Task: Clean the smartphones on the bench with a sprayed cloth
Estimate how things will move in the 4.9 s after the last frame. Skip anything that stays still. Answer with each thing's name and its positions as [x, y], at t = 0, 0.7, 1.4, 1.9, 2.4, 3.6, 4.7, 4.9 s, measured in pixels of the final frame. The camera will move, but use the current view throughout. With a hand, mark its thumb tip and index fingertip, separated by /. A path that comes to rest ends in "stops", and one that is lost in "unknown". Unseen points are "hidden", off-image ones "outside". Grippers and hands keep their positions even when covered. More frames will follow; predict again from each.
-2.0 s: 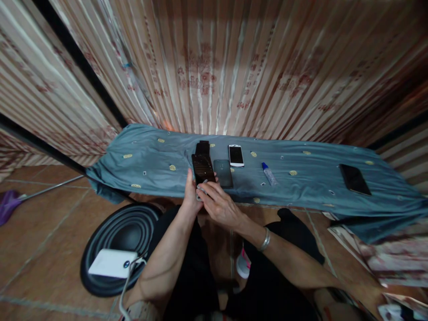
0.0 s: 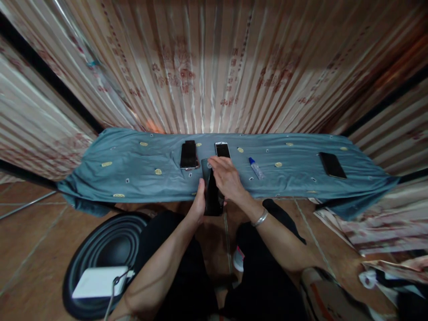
black smartphone: [213, 193] [187, 188] [183, 177] [183, 177] [204, 184] [204, 180] [219, 182] [228, 188]
small white wipe: [209, 164] [183, 185] [182, 195] [197, 186] [211, 169] [196, 186] [229, 193] [238, 180]
left hand: [203, 179]/[220, 178] [173, 176]/[195, 171] [169, 173]/[187, 167] [172, 172]/[189, 169] [193, 178]/[206, 173] [187, 175]/[208, 175] [209, 174]/[222, 175] [219, 178]/[235, 176]
right hand: [215, 168]/[205, 161] [190, 198]/[177, 191] [187, 205]/[178, 203] [202, 194]/[193, 190] [215, 175]/[208, 171] [199, 201]/[186, 195] [232, 201]/[226, 189] [240, 188]/[234, 178]

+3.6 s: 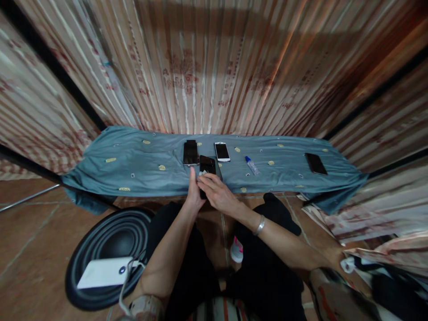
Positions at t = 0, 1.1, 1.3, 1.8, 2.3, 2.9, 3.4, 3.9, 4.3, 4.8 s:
black smartphone: [207, 173] [222, 174] [229, 178] [230, 176] [229, 178] [221, 180] [217, 167] [211, 169] stops
small white wipe: [201, 177] [231, 182] [239, 171] [237, 155] [224, 150] [219, 158] [212, 174] [213, 181] [225, 178] [226, 182]
left hand: [192, 169]/[211, 168] [212, 167]/[224, 167] [222, 170]/[235, 168] [223, 168]/[234, 170] [225, 166]/[235, 166] [211, 161]/[228, 162] [202, 160]/[220, 168] [197, 162]/[215, 161] [200, 161]/[213, 158] [203, 160]/[215, 158]
right hand: [205, 190]/[192, 185] [234, 188]/[228, 179] [240, 178]/[235, 169] [239, 157]/[233, 150] [229, 153]/[219, 146] [223, 171]/[213, 164] [218, 189]/[207, 181] [217, 197]/[206, 188] [229, 189]/[220, 181] [227, 185]/[223, 179]

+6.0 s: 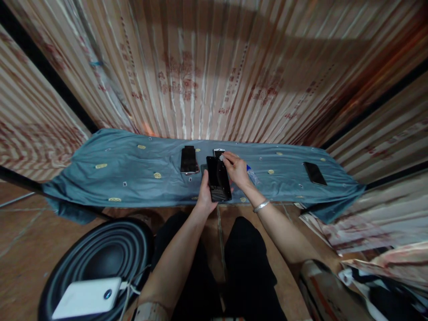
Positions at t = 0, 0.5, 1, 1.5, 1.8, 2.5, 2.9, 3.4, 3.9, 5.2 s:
small white wipe: [221, 158] [210, 157] [208, 168] [211, 192] [217, 192] [207, 175] [204, 157] [206, 158] [223, 159] [228, 194]
left hand: [206, 170]/[223, 169] [210, 172]/[223, 170] [204, 170]/[218, 166] [196, 170]/[217, 171] [198, 169]/[217, 169] [202, 171]/[217, 168] [205, 169]/[216, 165] [206, 170]/[217, 169] [207, 170]/[221, 171] [204, 170]/[218, 170]
right hand: [223, 159]/[219, 155] [212, 157]/[207, 154] [216, 176]/[205, 168] [216, 201]/[203, 192] [222, 199]/[210, 192] [212, 183]/[202, 178] [208, 163]/[200, 158] [209, 161]/[202, 158] [219, 157]/[217, 160] [227, 184]/[223, 189]

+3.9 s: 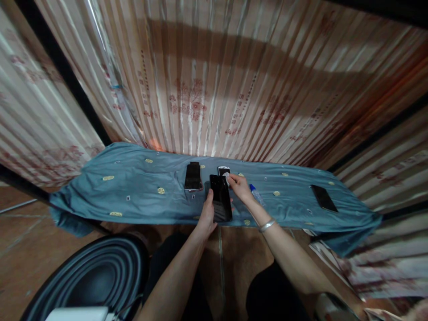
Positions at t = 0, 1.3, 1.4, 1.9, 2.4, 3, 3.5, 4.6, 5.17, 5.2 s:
black smartphone: [221, 198] [218, 197] [219, 197] [220, 196] [214, 197] [213, 196] [215, 194] [213, 202] stops
small white wipe: [228, 178] [233, 217] [232, 218] [233, 218] [227, 214] [211, 215] [210, 204] [206, 185] [208, 178] [208, 178]
left hand: [212, 189]/[225, 191] [209, 189]/[223, 190] [209, 188]/[225, 189] [206, 187]/[225, 187] [201, 188]/[220, 189] [198, 189]/[220, 188] [202, 189]/[220, 188] [204, 190]/[214, 185] stops
right hand: [225, 176]/[222, 179] [232, 206]/[227, 211] [233, 211]/[227, 213] [235, 217]/[233, 207] [230, 222]/[227, 208] [214, 222]/[208, 209] [215, 208]/[206, 199] [212, 195]/[203, 186] [214, 184]/[206, 176] [215, 183]/[206, 176]

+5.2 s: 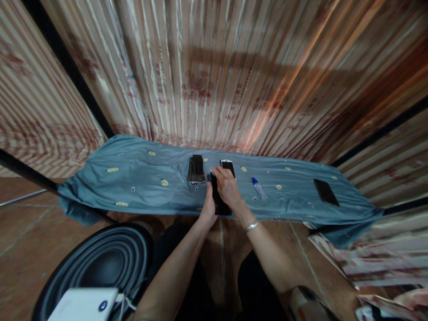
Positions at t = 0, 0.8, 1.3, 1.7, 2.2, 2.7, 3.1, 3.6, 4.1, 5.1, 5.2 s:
black smartphone: [219, 196] [220, 191] [221, 189] [220, 189] [221, 188] [219, 187] [217, 187] stops
small white wipe: [212, 170] [219, 168] [226, 167] [228, 171] [231, 177] [232, 192] [231, 202] [228, 198] [225, 185] [215, 164] [214, 164]
right hand: [218, 176]/[210, 168] [223, 173]/[214, 164] [230, 172]/[224, 165] [228, 175]/[226, 170] [229, 176]/[228, 173] [231, 192]/[229, 187] [232, 210]/[228, 200] [233, 206]/[226, 196] [229, 190]/[222, 182] [222, 174]/[213, 163] [220, 174]/[211, 163]

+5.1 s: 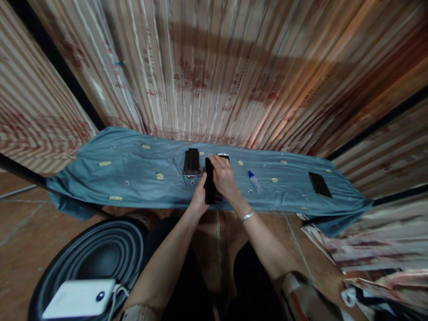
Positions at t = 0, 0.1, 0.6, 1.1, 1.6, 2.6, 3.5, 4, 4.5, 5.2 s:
small white wipe: [210, 157] [209, 157] [203, 167] [202, 187] [204, 198] [209, 160] [226, 174] [223, 187] [221, 202] hidden
left hand: [207, 174]/[218, 171] [207, 174]/[218, 170] [199, 171]/[214, 168] [191, 170]/[214, 174] [194, 170]/[214, 172] [207, 173]/[217, 171] [209, 173]/[211, 168] [206, 172]/[207, 169] [210, 174]/[209, 169] [220, 176]/[217, 174]
right hand: [217, 167]/[208, 156] [215, 167]/[206, 156] [211, 174]/[198, 167] [212, 196]/[197, 191] [214, 204]/[200, 205] [216, 170]/[206, 161] [221, 169]/[222, 172] unknown

